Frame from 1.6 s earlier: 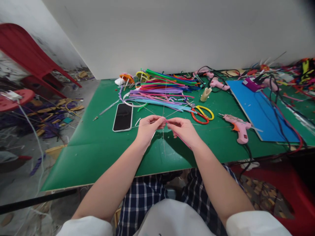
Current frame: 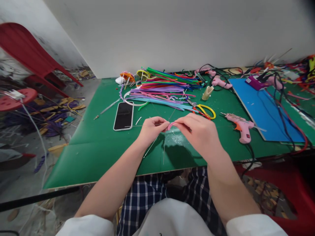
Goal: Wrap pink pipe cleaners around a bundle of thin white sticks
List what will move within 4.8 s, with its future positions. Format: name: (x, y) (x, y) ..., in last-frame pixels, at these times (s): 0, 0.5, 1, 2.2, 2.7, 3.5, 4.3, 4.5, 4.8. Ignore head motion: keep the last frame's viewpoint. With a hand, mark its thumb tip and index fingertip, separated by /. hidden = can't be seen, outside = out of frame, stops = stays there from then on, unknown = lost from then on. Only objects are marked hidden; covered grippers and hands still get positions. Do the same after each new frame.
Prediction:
bundle of thin white sticks: (166, 126) (169, 129) (171, 132) (166, 124) (164, 121) stops
pink pipe cleaner: (171, 125) (179, 133) (174, 130) (172, 128) (172, 129) (171, 137) stops
left hand: (171, 124)/(169, 125) (172, 125)/(170, 129) (173, 127)/(171, 130) (168, 120)/(167, 123) (165, 117)/(165, 119) (166, 117)/(165, 118) (166, 119)/(165, 116) stops
right hand: (178, 124)/(176, 125) (193, 132)/(188, 133) (180, 127)/(179, 130) (168, 123)/(170, 125) (169, 122)/(167, 119) (167, 121)/(167, 121) (168, 120)/(167, 120) (168, 122)/(166, 120) (169, 120)/(168, 118)

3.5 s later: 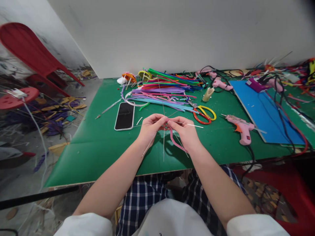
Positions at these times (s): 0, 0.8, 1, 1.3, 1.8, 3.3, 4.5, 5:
pink pipe cleaner: (172, 138) (172, 137) (172, 137) (172, 137) (172, 137) (167, 136) (166, 135) (163, 140)
right hand: (168, 122)/(168, 122) (169, 121)/(168, 121) (169, 123)/(167, 121) (170, 121)/(169, 119) (168, 121)/(169, 122) (172, 120)/(171, 119) (172, 119)/(171, 118) (188, 115)/(184, 109)

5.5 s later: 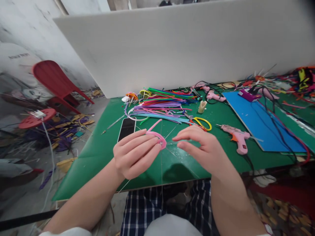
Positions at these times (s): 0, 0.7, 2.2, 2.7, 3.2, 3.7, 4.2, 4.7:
bundle of thin white sticks: (162, 143) (170, 133) (160, 159) (161, 160) (160, 152) (166, 141) (173, 132) (167, 135)
pink pipe cleaner: (157, 135) (169, 128) (160, 159) (169, 161) (167, 155) (186, 174) (201, 148) (192, 148)
left hand: (155, 151)/(167, 154) (130, 132)/(138, 125) (153, 163)/(161, 165) (153, 162)/(160, 156) (160, 158)/(163, 146) (137, 146)/(149, 140) (135, 129)/(138, 124) (169, 139)/(169, 134)
right hand: (178, 146)/(175, 143) (174, 134)/(171, 135) (166, 159)/(163, 157) (167, 164)/(163, 162) (166, 155)/(161, 155) (173, 142)/(169, 138) (176, 134)/(172, 130) (168, 136)/(168, 136)

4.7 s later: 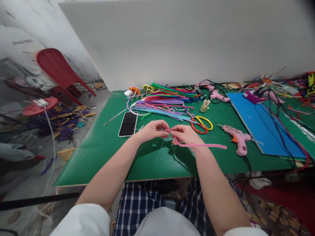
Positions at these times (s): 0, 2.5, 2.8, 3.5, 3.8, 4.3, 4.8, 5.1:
bundle of thin white sticks: (168, 131) (162, 127) (163, 127) (166, 126) (166, 127) (163, 128) stops
pink pipe cleaner: (192, 145) (179, 111) (179, 110) (178, 113) (180, 113) (182, 120) (177, 122) (173, 111)
left hand: (170, 135)/(170, 130) (164, 124)/(164, 124) stops

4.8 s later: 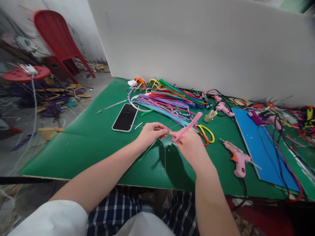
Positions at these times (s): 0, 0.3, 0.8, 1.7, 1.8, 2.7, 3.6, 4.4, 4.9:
bundle of thin white sticks: (165, 133) (166, 132) (165, 132) (167, 132) (167, 132) (167, 133) (173, 149) (173, 152) (173, 148)
pink pipe cleaner: (184, 130) (182, 116) (188, 120) (185, 113) (186, 114) (186, 116) (198, 140) (197, 144) (179, 130)
left hand: (170, 131)/(169, 131) (170, 131)/(168, 130) (170, 131)/(169, 130) (171, 131)/(170, 130) (171, 130)/(170, 129) (170, 132)/(170, 132) (176, 146)/(176, 147) (176, 151)/(176, 152) (174, 146)/(174, 146)
right hand: (174, 137)/(167, 134) (173, 132)/(172, 132) (172, 132)/(171, 132) (174, 132)/(172, 134) (174, 132)/(173, 133) (174, 132)/(174, 135) (222, 131)/(213, 124) (212, 136)/(208, 135) (193, 123)/(190, 125)

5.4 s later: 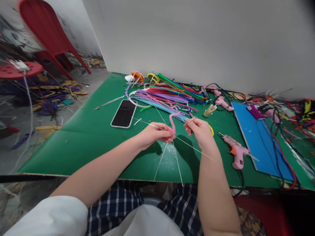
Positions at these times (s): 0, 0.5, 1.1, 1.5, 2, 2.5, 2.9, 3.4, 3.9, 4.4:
bundle of thin white sticks: (171, 136) (172, 139) (173, 138) (172, 136) (172, 132) (171, 131) (171, 130) (170, 130) (168, 127) (166, 125)
pink pipe cleaner: (172, 119) (175, 124) (175, 135) (176, 135) (173, 131) (173, 130) (173, 130) (180, 138) (178, 138) (175, 127)
left hand: (174, 134)/(172, 135) (175, 138)/(175, 139) (174, 138)/(174, 139) (174, 136)/(174, 137) (173, 131)/(172, 130) (173, 129)/(171, 129) (172, 129)/(171, 129) (172, 129)/(170, 129) (170, 126)/(168, 126) (168, 123)/(166, 123)
right hand: (186, 120)/(185, 126) (177, 134)/(173, 132) (176, 134)/(175, 133) (176, 133)/(176, 133) (175, 129)/(174, 131) (173, 129)/(174, 130) (174, 128)/(173, 128) (172, 129)/(172, 129) (171, 127)/(170, 127) (169, 125)/(168, 125)

